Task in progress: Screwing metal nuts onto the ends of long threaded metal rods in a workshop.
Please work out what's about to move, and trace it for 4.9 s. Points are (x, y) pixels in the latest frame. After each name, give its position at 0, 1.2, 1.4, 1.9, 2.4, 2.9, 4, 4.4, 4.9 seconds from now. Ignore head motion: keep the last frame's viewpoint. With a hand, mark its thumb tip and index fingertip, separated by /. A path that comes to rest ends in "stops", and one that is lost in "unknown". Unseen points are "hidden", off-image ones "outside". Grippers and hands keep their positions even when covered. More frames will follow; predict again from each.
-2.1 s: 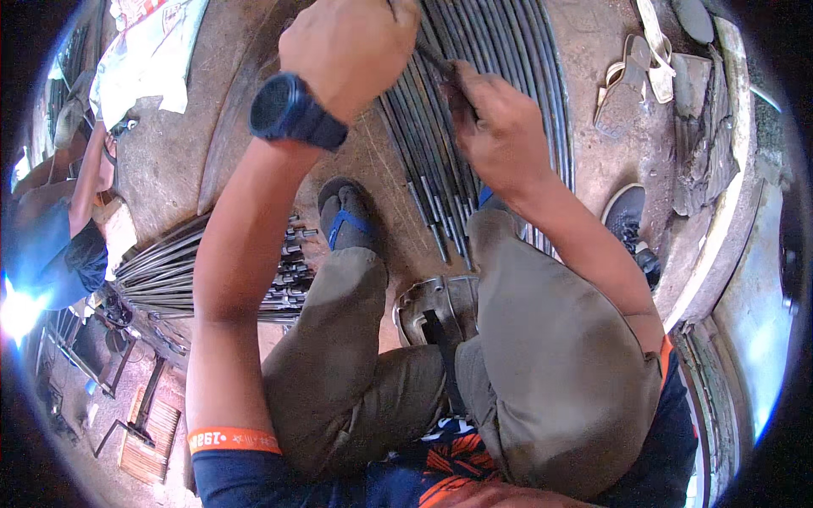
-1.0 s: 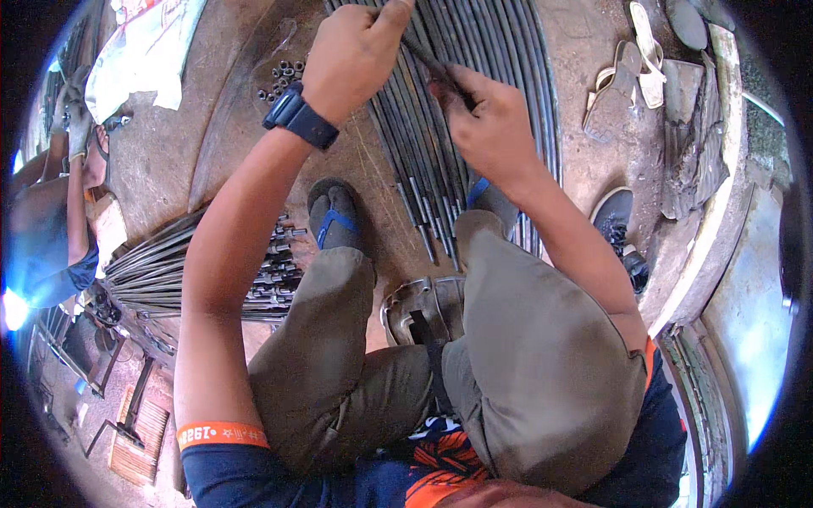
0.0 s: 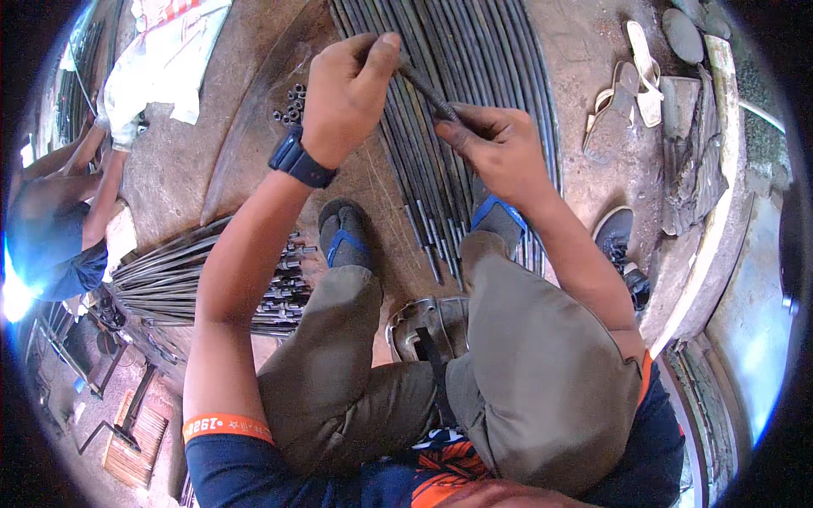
metal hex nut: hidden hidden hidden (408, 51) (405, 54) (399, 62) (396, 66) (395, 68) (386, 71)
left hand: (392, 35)/(377, 68) (404, 53)/(416, 58) (413, 50)/(417, 59) (406, 58)/(415, 47) (409, 58)/(415, 58) (404, 71)/(411, 61) (401, 55)/(378, 78) (385, 50)/(401, 58) (392, 52)/(403, 65)
right hand: (438, 135)/(440, 131) (448, 125)/(444, 132) (446, 125)/(445, 119) (450, 125)/(450, 108) (449, 132)/(447, 110) (447, 138)/(446, 120) (433, 136)/(435, 133) (438, 133)/(437, 116) (435, 135)/(433, 120)

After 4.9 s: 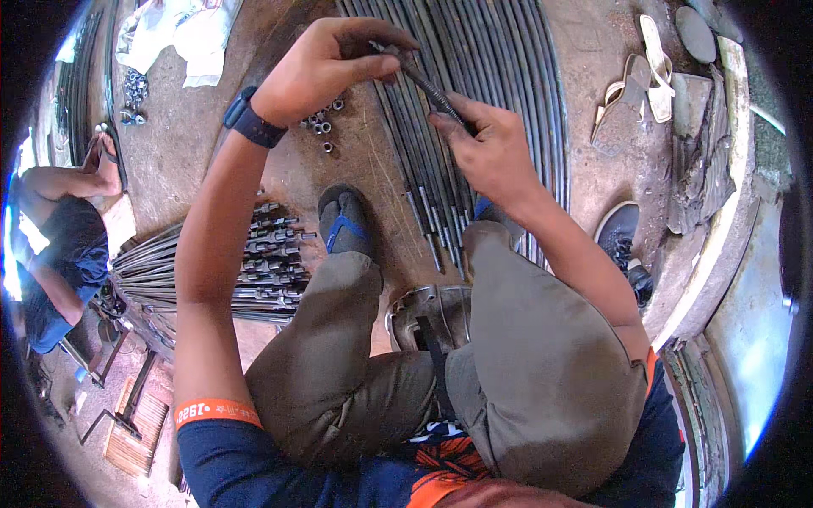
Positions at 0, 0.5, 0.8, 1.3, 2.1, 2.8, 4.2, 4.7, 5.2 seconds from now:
long threaded metal rod: (451, 112) (457, 115) (449, 117) (446, 118) (446, 117) (448, 118) (499, 83) (461, 98) (457, 110)
metal hex nut: (389, 52) (382, 45) hidden hidden (373, 52) hidden hidden (360, 36) (393, 43)
left hand: (396, 32)/(407, 47) (393, 37)/(400, 33) (391, 46)/(375, 63) (394, 47)/(375, 53) (376, 40)/(365, 44) (385, 51)/(379, 59) (448, 52)/(449, 46) (342, 25)/(351, 31) (376, 38)/(385, 35)
right hand: (440, 120)/(438, 105) (445, 122)/(442, 103) (438, 125)/(437, 111) (437, 128)/(435, 116) (442, 127)/(436, 106) (443, 127)/(442, 102) (498, 95)/(498, 74) (462, 119)/(459, 101) (452, 120)/(451, 103)

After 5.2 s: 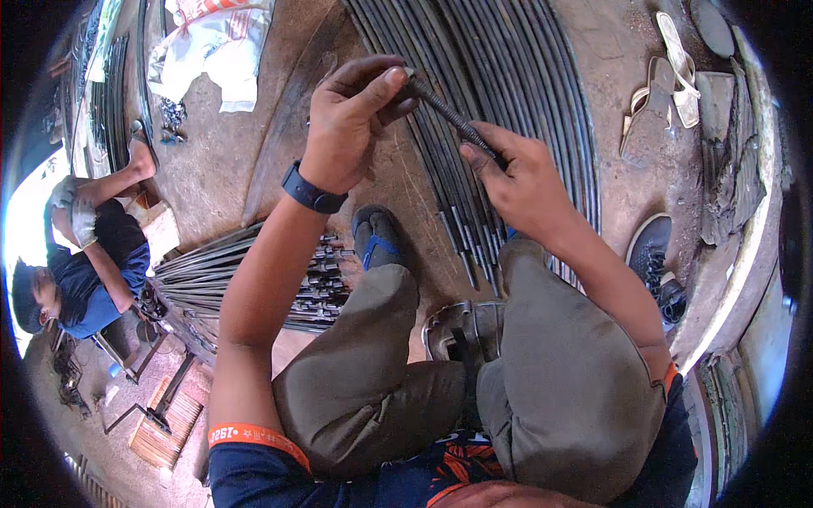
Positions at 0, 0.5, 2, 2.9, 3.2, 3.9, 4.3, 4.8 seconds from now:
metal hex nut: (406, 75) (408, 83) (411, 66) (419, 70) (418, 75) stops
right hand: (468, 148)/(468, 130) (466, 153)/(465, 133) (470, 151)/(473, 126) (472, 152)/(474, 123) (470, 154)/(471, 125) (471, 150)/(473, 124) (471, 151)/(473, 123) (470, 165)/(467, 129)

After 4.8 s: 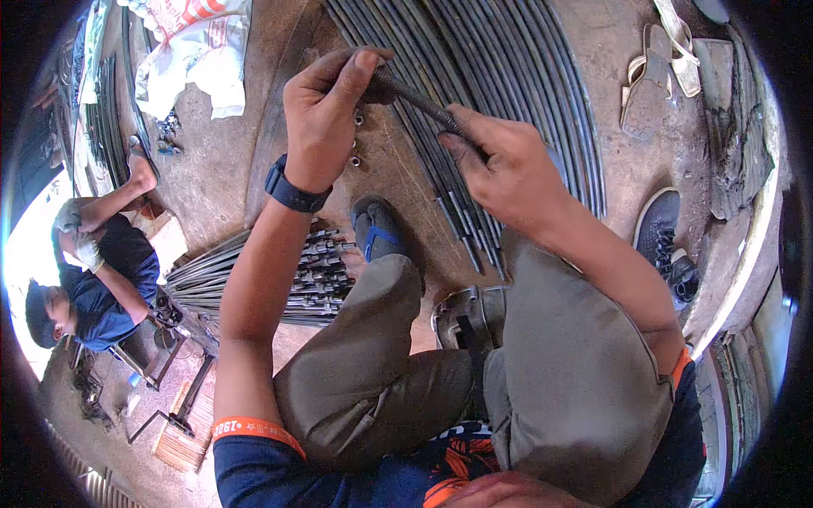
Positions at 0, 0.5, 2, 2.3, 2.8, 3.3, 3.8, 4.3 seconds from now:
long threaded metal rod: (455, 124) (458, 120) (428, 127) (432, 134) (444, 131) (445, 136) (448, 135) (452, 128)
metal hex nut: (380, 63) (382, 60) (419, 184) stops
metal hex nut: hidden hidden (354, 101) (353, 103) (373, 78) (372, 85) (375, 87) (383, 72)
left hand: (369, 60)/(385, 58) (364, 57)/(383, 54) (352, 128)/(355, 105) (354, 108)/(348, 96) (352, 84)/(369, 65) (361, 95)/(370, 72) (374, 105)/(376, 78) (367, 78)/(376, 66)
right hand: (455, 148)/(449, 112) (461, 144)/(452, 108) (428, 142)/(426, 123) (429, 145)/(427, 125) (443, 148)/(444, 121) (443, 155)/(441, 124) (450, 156)/(444, 122) (453, 149)/(450, 115)

